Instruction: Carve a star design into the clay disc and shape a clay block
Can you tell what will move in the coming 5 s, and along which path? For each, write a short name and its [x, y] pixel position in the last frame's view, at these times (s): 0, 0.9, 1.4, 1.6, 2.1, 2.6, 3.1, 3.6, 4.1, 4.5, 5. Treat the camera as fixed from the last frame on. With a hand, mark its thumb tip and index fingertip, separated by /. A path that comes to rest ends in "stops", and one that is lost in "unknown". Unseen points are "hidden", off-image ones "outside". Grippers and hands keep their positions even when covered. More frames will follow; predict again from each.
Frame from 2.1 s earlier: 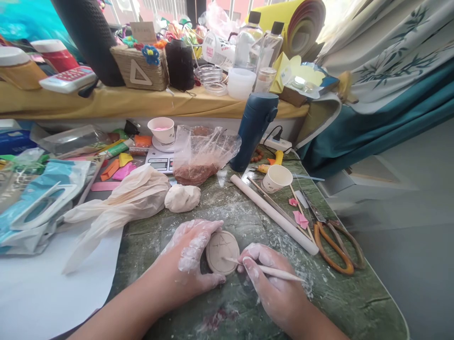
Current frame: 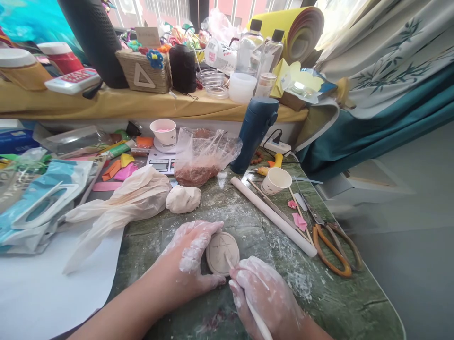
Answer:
wooden clay carving tool: [249, 300] [245, 307] [261, 292] [252, 300] [272, 254] [272, 241] [272, 251] [256, 263] [249, 297] [247, 284] [250, 288]
right hand: [237, 285]/[230, 279] [235, 295]/[226, 296] [246, 269]/[239, 273] [241, 280]/[233, 285] [255, 246]/[253, 252] [256, 234]/[254, 234] [259, 241]/[254, 248] [244, 256]/[237, 258] [239, 281]/[228, 280] [239, 275]/[228, 275] [242, 278]/[234, 285]

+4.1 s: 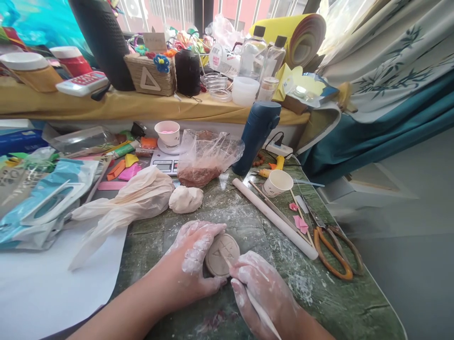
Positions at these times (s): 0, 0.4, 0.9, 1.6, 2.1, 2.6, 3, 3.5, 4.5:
wooden clay carving tool: [250, 297] [248, 284] [251, 288] [256, 298] [254, 295] [259, 303] [259, 296] [257, 267] [258, 274]
right hand: [240, 281]/[229, 279] [240, 275]/[229, 275] [243, 278]/[235, 284] [247, 285]/[238, 292] [247, 283]/[236, 284] [250, 289]/[240, 292] [248, 284]/[236, 281] [240, 254]/[237, 261] [243, 260]/[239, 272]

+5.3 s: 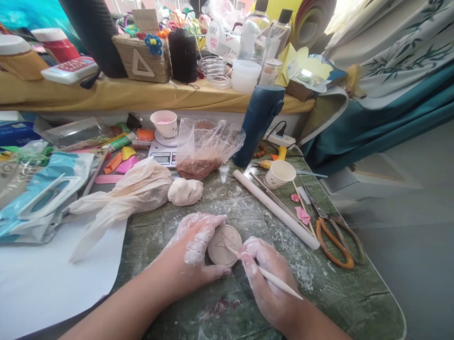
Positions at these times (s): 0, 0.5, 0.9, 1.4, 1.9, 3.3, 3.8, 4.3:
wooden clay carving tool: [262, 271] [263, 277] [263, 282] [266, 288] [269, 296] [302, 241] [281, 236] [271, 255]
left hand: [223, 268]/[225, 220] [223, 268]/[226, 220] [224, 268]/[226, 220] [224, 269]/[226, 221] [223, 268]/[226, 221] [232, 282]/[249, 233] [224, 263]/[232, 221] [228, 258]/[228, 218]
right hand: [246, 256]/[245, 271] [247, 260]/[243, 271] [247, 265]/[245, 278] [248, 268]/[251, 286] [248, 273]/[253, 291] [287, 219]/[276, 230] [266, 226]/[258, 237] [255, 244]/[245, 241]

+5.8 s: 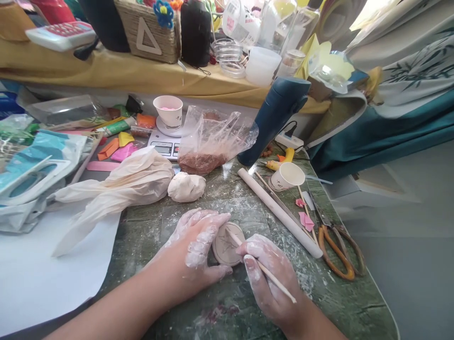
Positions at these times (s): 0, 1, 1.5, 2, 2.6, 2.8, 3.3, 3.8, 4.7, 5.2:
wooden clay carving tool: [260, 265] [327, 194] [332, 162] [313, 169] [344, 234] [275, 263] [261, 269] [261, 281] [269, 285] [265, 245]
right hand: [249, 260]/[238, 259] [323, 198]/[326, 198] [318, 164]/[318, 165] [306, 172]/[301, 170] [323, 219]/[318, 218] [256, 250]/[248, 252] [247, 254]/[239, 255] [248, 265]/[240, 273] [251, 267]/[243, 277] [251, 231]/[245, 248]

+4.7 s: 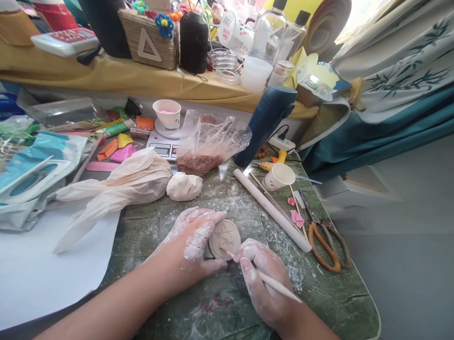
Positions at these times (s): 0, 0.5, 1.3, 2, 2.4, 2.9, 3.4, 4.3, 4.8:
wooden clay carving tool: [261, 275] [258, 240] [264, 235] [267, 229] [262, 232] [302, 173] [273, 241] [284, 224] [288, 223]
left hand: [222, 260]/[226, 217] [220, 261]/[227, 217] [219, 263]/[225, 216] [218, 263]/[225, 217] [217, 262]/[224, 216] [217, 262]/[223, 216] [227, 254]/[229, 226] [202, 215]/[203, 220] [183, 184]/[189, 172]
right hand: [244, 260]/[238, 269] [245, 227]/[240, 243] [256, 221]/[249, 237] [254, 218]/[252, 227] [250, 224]/[243, 232] [296, 166]/[292, 175] [270, 223]/[263, 240] [284, 210]/[277, 221] [287, 210]/[281, 221]

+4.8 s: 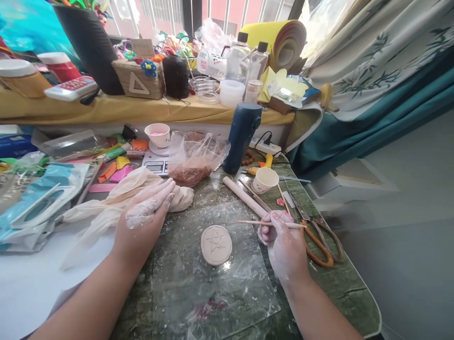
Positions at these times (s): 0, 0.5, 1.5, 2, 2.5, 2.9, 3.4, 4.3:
wooden clay carving tool: [272, 224] [306, 178] [320, 184] [250, 243] [246, 252] [251, 256] [254, 266] [242, 251]
left hand: [173, 196]/[179, 186] [175, 201]/[177, 186] [214, 271]/[218, 220] stops
right hand: [269, 211]/[267, 222] [296, 168]/[295, 175] [312, 166]/[305, 179] [242, 236]/[237, 245] [240, 246]/[236, 257] [243, 249]/[244, 265] [247, 255]/[248, 275] [234, 241]/[231, 258]

